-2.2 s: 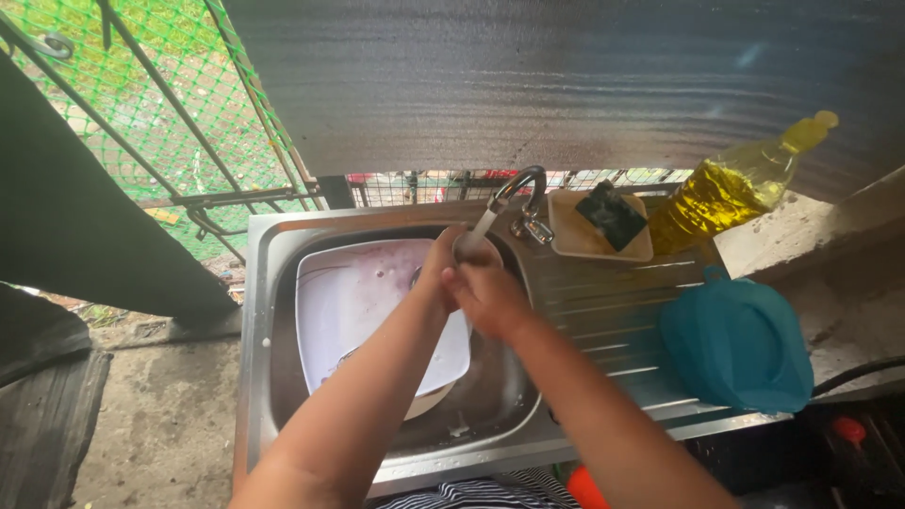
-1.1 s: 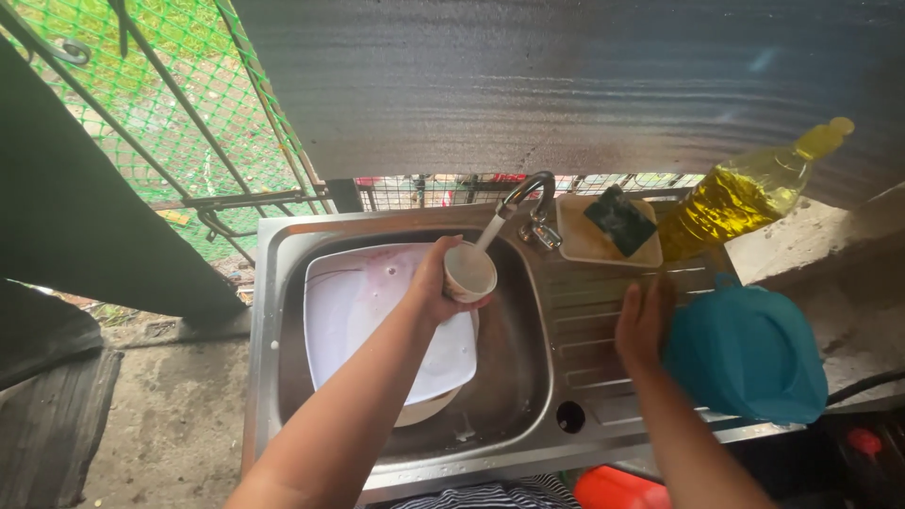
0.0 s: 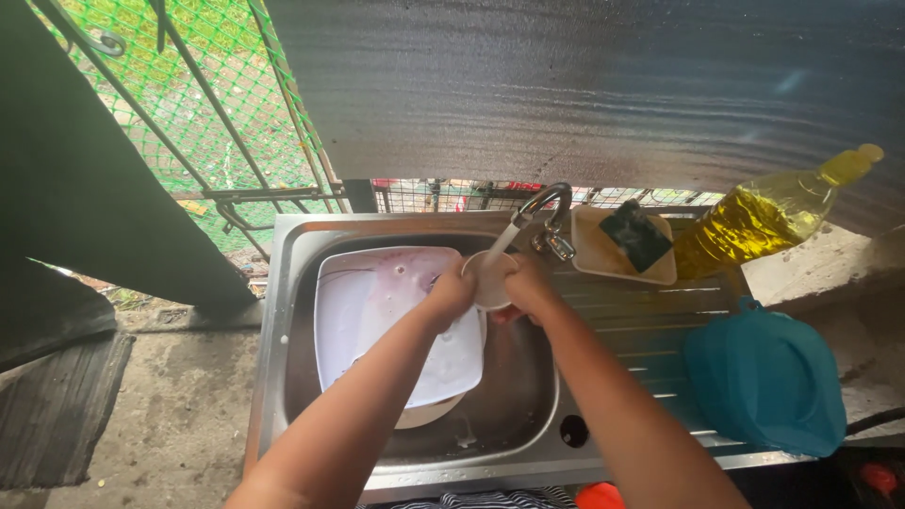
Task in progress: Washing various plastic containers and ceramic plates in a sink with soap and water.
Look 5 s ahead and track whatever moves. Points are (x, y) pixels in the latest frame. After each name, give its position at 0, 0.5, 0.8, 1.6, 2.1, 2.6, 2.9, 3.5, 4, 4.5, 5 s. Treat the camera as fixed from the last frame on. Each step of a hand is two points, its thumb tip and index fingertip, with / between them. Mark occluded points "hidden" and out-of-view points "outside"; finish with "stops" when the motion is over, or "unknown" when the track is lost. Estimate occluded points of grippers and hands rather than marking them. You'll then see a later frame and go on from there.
small white cup: (489, 280) (508, 282) (478, 263) (510, 261) (656, 277) (820, 379) (827, 374) stops
bunch of metal spoons: hidden (437, 325) (437, 296) (457, 338) (477, 314) (497, 295) (493, 318) (485, 278) (482, 298) (471, 304) (471, 290)
left hand: (474, 270)/(480, 262) (490, 276)/(477, 285) (436, 331)/(415, 316) (477, 304)/(477, 293) (479, 282)/(480, 280) (504, 285)/(503, 285) (501, 285)/(503, 285) (492, 281)/(494, 286) (489, 285)/(499, 286) (495, 283)/(489, 290) (499, 283)/(496, 291)
right hand: (502, 275)/(485, 267) (516, 287)/(518, 261) (484, 261)/(466, 266) (502, 277)/(538, 248) (648, 284)/(702, 268) (847, 384)/(848, 392) outside (495, 251)/(492, 249) (483, 237)/(481, 239) (481, 234)/(478, 220) (505, 243)/(500, 224)

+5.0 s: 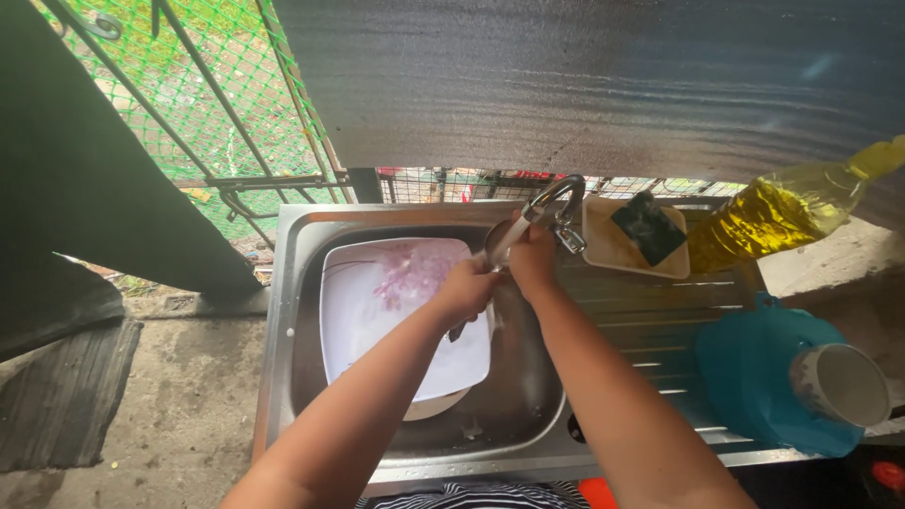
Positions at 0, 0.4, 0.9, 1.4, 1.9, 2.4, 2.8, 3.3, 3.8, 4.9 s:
bunch of metal spoons: (475, 286) (473, 284) (465, 293) (476, 291) (486, 264) (518, 293) (558, 316) (660, 315) outside hidden
left hand: (504, 278)/(501, 286) (498, 281)/(493, 288) (487, 257)/(496, 283) (497, 268)/(498, 282) (509, 263)/(505, 260) (519, 260)/(526, 262) (563, 307)/(570, 321) (666, 327)/(672, 347) (854, 376)/(769, 335) (684, 316)/(687, 300)
right hand: (511, 237)/(507, 216) (507, 236)/(504, 222) (497, 241)/(497, 226) (494, 229)/(488, 215) (502, 235)/(502, 216) (528, 255)/(519, 251) (572, 341)/(569, 343) (667, 362)/(656, 351) outside/(902, 459) outside

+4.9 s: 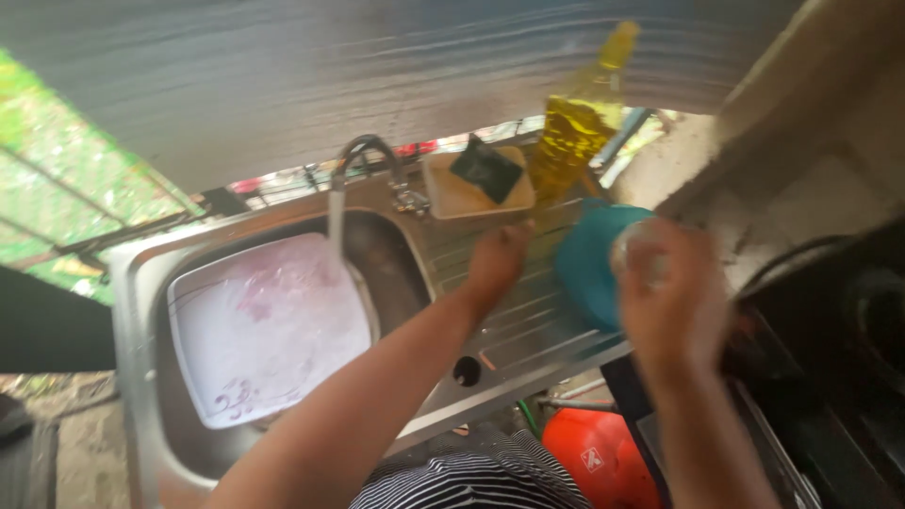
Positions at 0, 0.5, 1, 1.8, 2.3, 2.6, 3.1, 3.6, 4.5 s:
square plate with purple flowers: (269, 328) (269, 328) (278, 331) (386, 308) (307, 308) (268, 313) (266, 310) (270, 307) (276, 305)
left hand: (523, 241)/(526, 227) (258, 272)/(256, 280) (183, 346)/(179, 351) (334, 285)/(326, 303) (214, 292)/(219, 284) (164, 316)/(165, 307) (160, 316)/(165, 305) (166, 312)/(173, 300) (175, 311)/(184, 298)
right hand: (633, 247)/(648, 225) (333, 294)/(342, 280) (362, 306)/(366, 303) (436, 299)/(445, 291) (340, 312)/(395, 280) (296, 302)/(351, 284) (301, 296)/(358, 277) (310, 287)/(356, 275) (341, 270)/(365, 247)

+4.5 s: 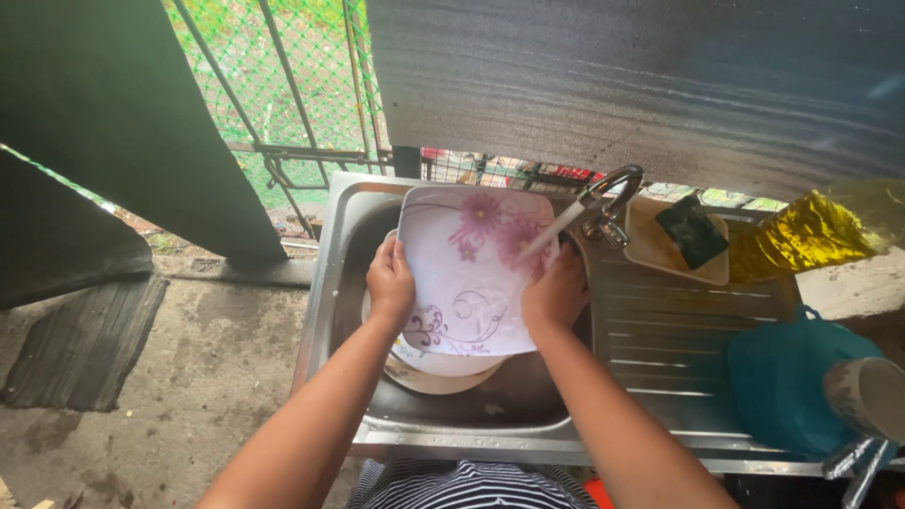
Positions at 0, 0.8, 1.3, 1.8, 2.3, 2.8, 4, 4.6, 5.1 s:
square plate with purple flowers: (475, 271) (493, 294) (481, 274) (475, 283) (531, 285) (489, 265) (489, 266) (509, 297) (501, 269)
left hand: (398, 243)/(400, 234) (411, 267)/(419, 264) (398, 246)/(403, 242) (392, 251)/(400, 248) (453, 208)/(466, 234) (416, 226)/(423, 222) (413, 254)/(416, 255) (436, 226)/(463, 235) (411, 231)/(445, 227)
right hand: (538, 263)/(564, 250) (471, 257)/(489, 217) (454, 320)/(445, 276) (548, 256)/(541, 252) (600, 290)/(603, 269) (550, 271)/(560, 254) (550, 259)/(583, 266) (592, 362)/(576, 337) (542, 213)/(562, 220)

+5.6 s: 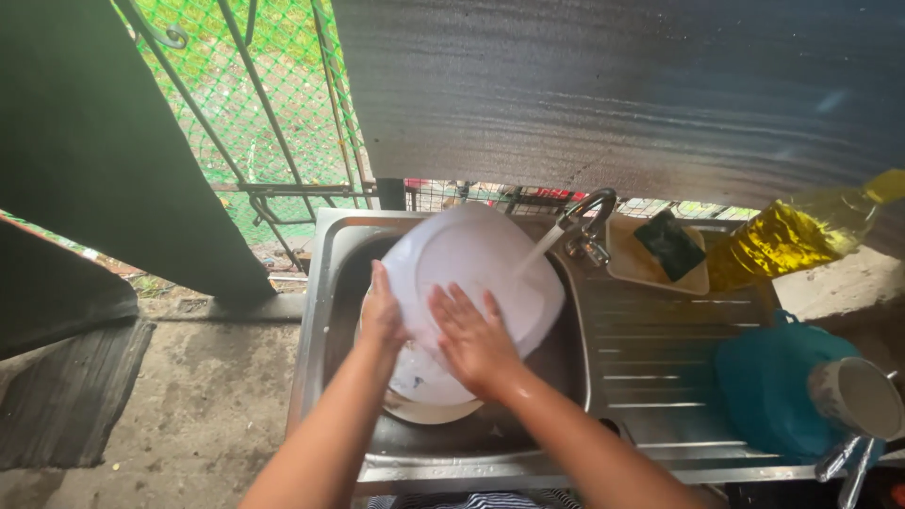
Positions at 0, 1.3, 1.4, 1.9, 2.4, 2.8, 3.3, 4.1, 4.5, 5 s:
square plate with purple flowers: (474, 287) (538, 319) (516, 311) (460, 288) (578, 357) (522, 345) (517, 328) (496, 319) (419, 295) (501, 289)
left hand: (374, 267)/(403, 260) (465, 266)/(444, 269) (452, 245)/(436, 242) (367, 235)/(371, 250) (511, 263)/(496, 294) (443, 269)/(463, 287) (414, 269)/(433, 278) (396, 271)/(409, 283) (356, 229)/(358, 214) (440, 259)/(464, 216)
right hand: (441, 340)/(434, 295) (615, 329)/(611, 324) (589, 336)/(587, 332) (539, 275)/(531, 270) (659, 392)/(662, 373) (586, 437)/(556, 411) (450, 306)/(459, 264) (422, 349)/(421, 300) (505, 353)/(504, 313) (544, 359)/(554, 312)

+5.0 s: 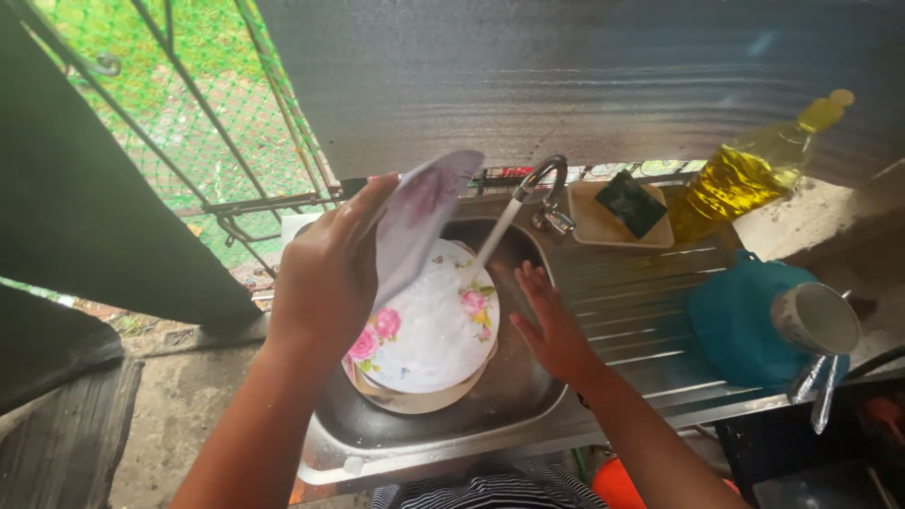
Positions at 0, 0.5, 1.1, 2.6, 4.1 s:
square plate with purple flowers: (414, 230) (593, 326) (637, 333) (614, 334) (614, 334)
round plate with colorful roses: (421, 317) (421, 317) (421, 317) (401, 303) (361, 295)
left hand: (375, 224)/(388, 177) (536, 249)/(533, 240) (559, 279)/(530, 277) (339, 277)/(351, 277) (284, 271)/(306, 276)
right hand: (514, 320)/(517, 274) (675, 330)/(655, 333) (637, 352)/(659, 333) (454, 307)/(472, 282) (432, 308)/(424, 266)

